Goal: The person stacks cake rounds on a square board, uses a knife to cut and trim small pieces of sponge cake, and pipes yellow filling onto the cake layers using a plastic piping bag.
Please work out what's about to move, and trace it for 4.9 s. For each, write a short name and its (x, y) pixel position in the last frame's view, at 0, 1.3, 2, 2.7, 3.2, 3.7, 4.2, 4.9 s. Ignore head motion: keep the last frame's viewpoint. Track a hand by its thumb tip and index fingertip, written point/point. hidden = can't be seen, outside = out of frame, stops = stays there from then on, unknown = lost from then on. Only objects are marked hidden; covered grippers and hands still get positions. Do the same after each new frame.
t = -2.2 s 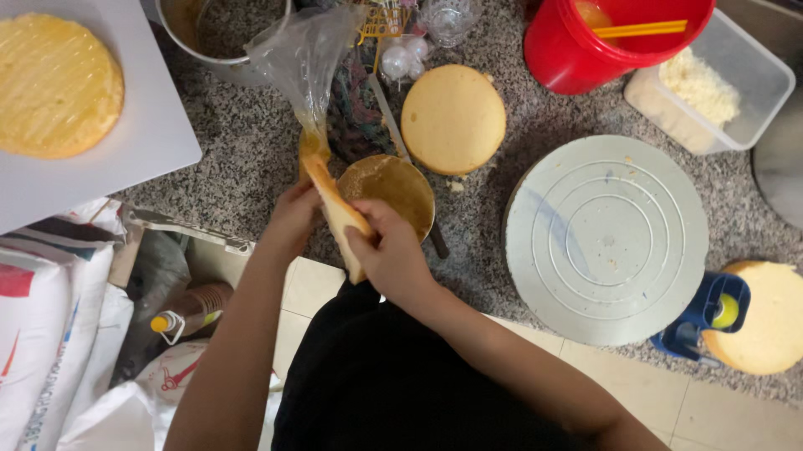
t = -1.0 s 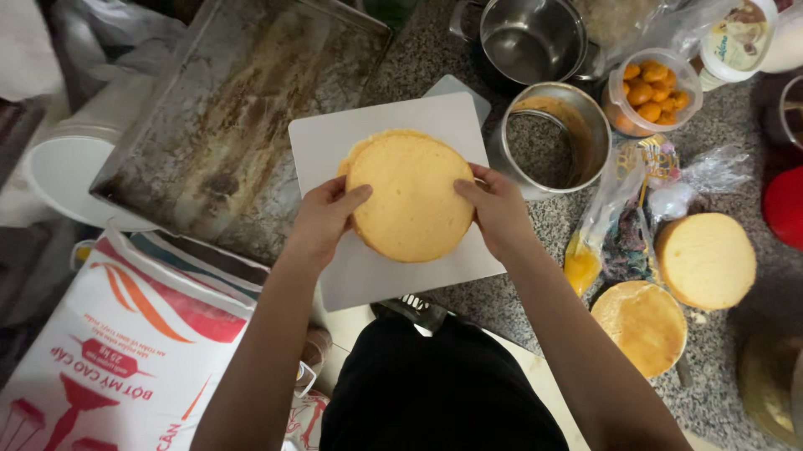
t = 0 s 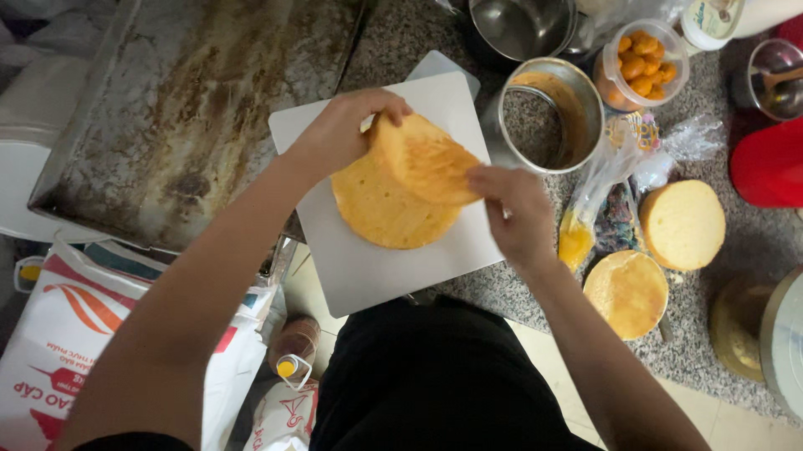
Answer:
thin sponge layer with wrinkled brown top: (424, 158) (410, 192) (428, 180) outside outside outside outside outside
sponge layer spread with yellow filling: (386, 203) hidden hidden (784, 406) outside outside hidden hidden
white square cake board: (389, 194) (389, 194) (423, 183) (779, 417) outside outside outside outside
left hand: (383, 135)/(394, 121) (322, 157)/(355, 135) (307, 198)/(326, 187) (743, 341)/(732, 324) outside outside outside outside
right hand: (492, 188)/(481, 182) (430, 266)/(429, 254) (547, 178)/(539, 169) outside outside outside outside outside

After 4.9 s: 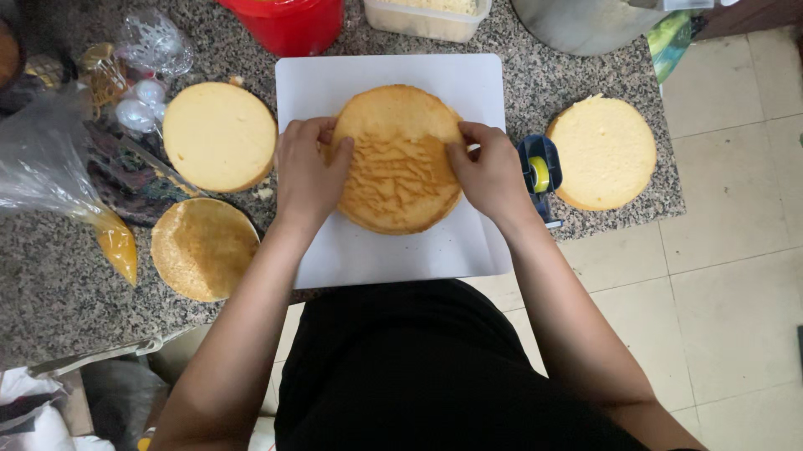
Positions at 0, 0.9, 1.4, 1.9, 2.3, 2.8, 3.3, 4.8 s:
thin sponge layer with wrinkled brown top: (397, 158) (396, 166) (392, 172) (374, 179) (382, 171) (355, 178) (338, 173) (329, 141)
sponge layer spread with yellow filling: hidden hidden hidden hidden (366, 182) (351, 185) (331, 150) (331, 150)
white square cake board: (393, 172) (393, 172) (387, 181) (377, 182) (371, 182) (350, 184) (341, 157) (341, 157)
left hand: (347, 141)/(333, 123) (392, 170)/(381, 124) (383, 168)/(362, 123) (331, 185)/(311, 144) (269, 207)/(259, 181) (298, 227)/(286, 196) (249, 225)/(227, 194) (190, 129)/(173, 113)
right hand: (449, 143)/(460, 126) (420, 159)/(415, 120) (400, 155)/(396, 112) (380, 159)/(377, 117) (343, 163)/(341, 117) (339, 179)/(336, 130) (324, 185)/(314, 140) (207, 169)/(233, 164)

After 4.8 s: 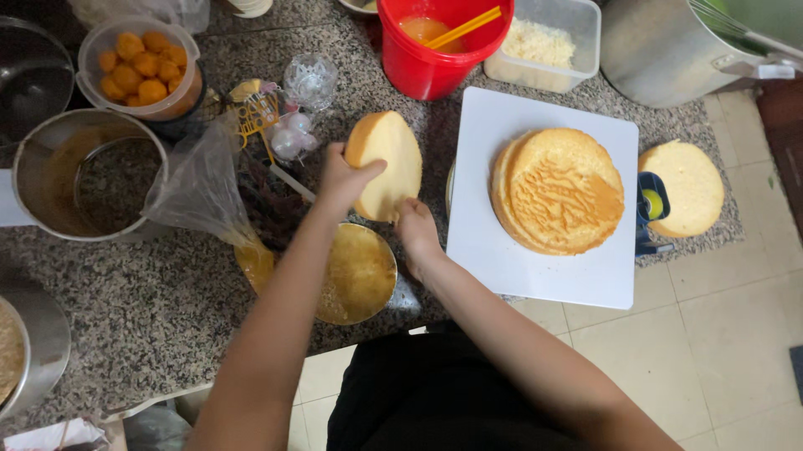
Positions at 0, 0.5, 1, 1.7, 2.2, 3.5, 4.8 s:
small thick sponge cake round: (384, 165) (397, 196) (343, 307) (201, 329) (211, 330) (207, 317) (210, 306)
long serrated knife: (299, 188) (299, 188) (299, 188) (299, 188) (427, 249) (369, 231) (277, 348)
left hand: (384, 165)/(356, 149) (400, 236)/(369, 197) (337, 344)/(313, 307) (183, 342)/(162, 314) (180, 329)/(170, 307) (178, 319)/(167, 299) (182, 295)/(158, 281)
right hand: (398, 202)/(402, 198) (452, 198)/(425, 176) (384, 300)/(350, 274) (211, 326)/(203, 296) (416, 267)/(431, 238) (366, 317)/(360, 336) (293, 433)/(292, 397)

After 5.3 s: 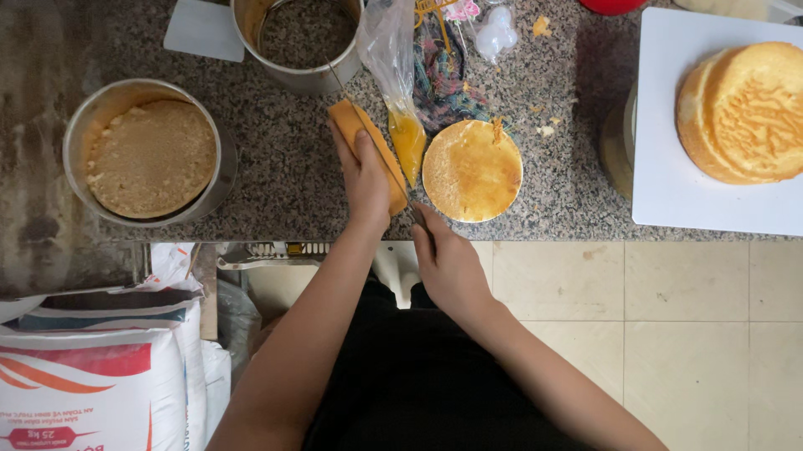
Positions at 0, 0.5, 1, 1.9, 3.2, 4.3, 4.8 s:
small thick sponge cake round: (369, 157) (372, 159) (371, 160) (365, 163) (351, 171) (312, 179) (365, 198)
long serrated knife: (383, 157) (393, 174) (407, 197) (392, 182) (375, 180) (434, 200) (564, 154)
left hand: (360, 132)/(333, 121) (360, 135)/(337, 121) (357, 137)/(336, 121) (343, 143)/(330, 134) (310, 162)/(319, 149) (237, 190)/(271, 163) (297, 201)/(330, 177)
right hand: (417, 229)/(420, 207) (425, 241)/(425, 218) (436, 258)/(435, 231) (424, 246)/(425, 218) (407, 235)/(409, 210) (449, 239)/(443, 218) (552, 191)/(564, 181)

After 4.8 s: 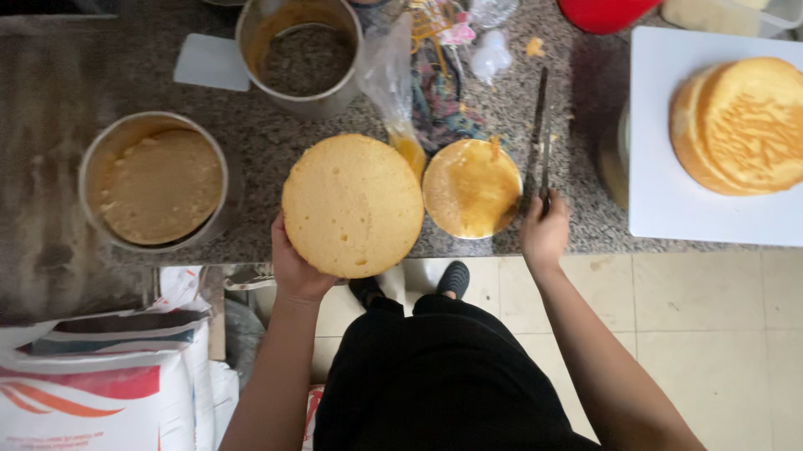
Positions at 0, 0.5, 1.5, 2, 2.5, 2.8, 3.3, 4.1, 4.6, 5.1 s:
small thick sponge cake round: (351, 205) (448, 234) (456, 233) (345, 237) (331, 196) (331, 179) (370, 162) (325, 172) (372, 205) (251, 238)
long serrated knife: (546, 163) (573, 151) stops
round crumb-coated pan base: (473, 188) (490, 195) (510, 198) hidden hidden hidden hidden hidden hidden hidden
bottomless metal cake pan: (301, 50) (301, 50) (301, 50) (301, 50) (301, 50) (301, 50) (198, 21) (169, 139) (269, 67) (323, 10)
wide metal cake pan with crumb-coated bottom: (156, 183) (156, 183) (156, 183) (156, 183) (156, 183) (156, 183) (156, 183) (186, 183) (275, 110) (330, 53)
left hand: (285, 209)/(318, 186) (363, 219)/(397, 206) (366, 208)/(405, 194) (294, 205)/(324, 194) (160, 214)/(131, 219) (269, 91)/(275, 93) (206, 90)/(230, 112) (150, 205)/(165, 206) (234, 133)/(250, 140) (218, 135)/(212, 127)
right hand: (536, 198)/(548, 189) (525, 201)/(532, 192) (534, 210)/(526, 212) (442, 218)/(427, 214) (420, 203)/(410, 194) (423, 195)/(415, 182) (449, 195)/(445, 181) (421, 193)/(412, 182) (460, 216)/(448, 206) (348, 218)/(339, 220)

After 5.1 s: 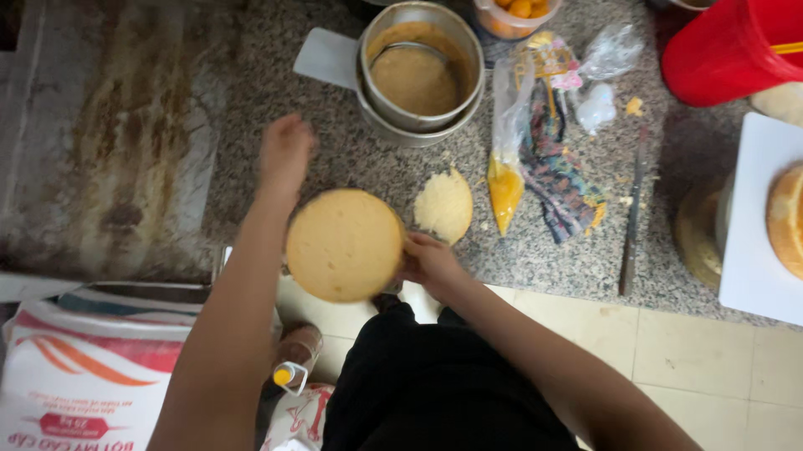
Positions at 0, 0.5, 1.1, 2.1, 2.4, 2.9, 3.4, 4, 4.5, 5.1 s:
thin sponge layer with wrinkled brown top: (790, 219) (790, 219) (790, 219) outside outside outside outside (787, 253) (796, 259) (802, 266)
white square cake board: (765, 215) (765, 215) (765, 215) outside outside outside outside (799, 261) outside outside
small thick sponge cake round: (345, 244) (278, 174) (335, 173) (335, 173) (335, 173) hidden hidden hidden hidden hidden
round crumb-coated pan base: hidden (329, 185) (351, 208) hidden hidden hidden hidden hidden hidden hidden
sponge cake trimming: (443, 207) (443, 207) (457, 216) outside outside outside outside outside outside outside
left hand: (303, 133)/(296, 123) (268, 241)/(255, 229) (421, 256)/(422, 240) (771, 329)/outside (788, 352)/outside outside outside outside outside outside
right hand: (406, 239)/(394, 238) (341, 201)/(338, 195) (455, 216)/(481, 211) outside outside outside outside outside outside outside

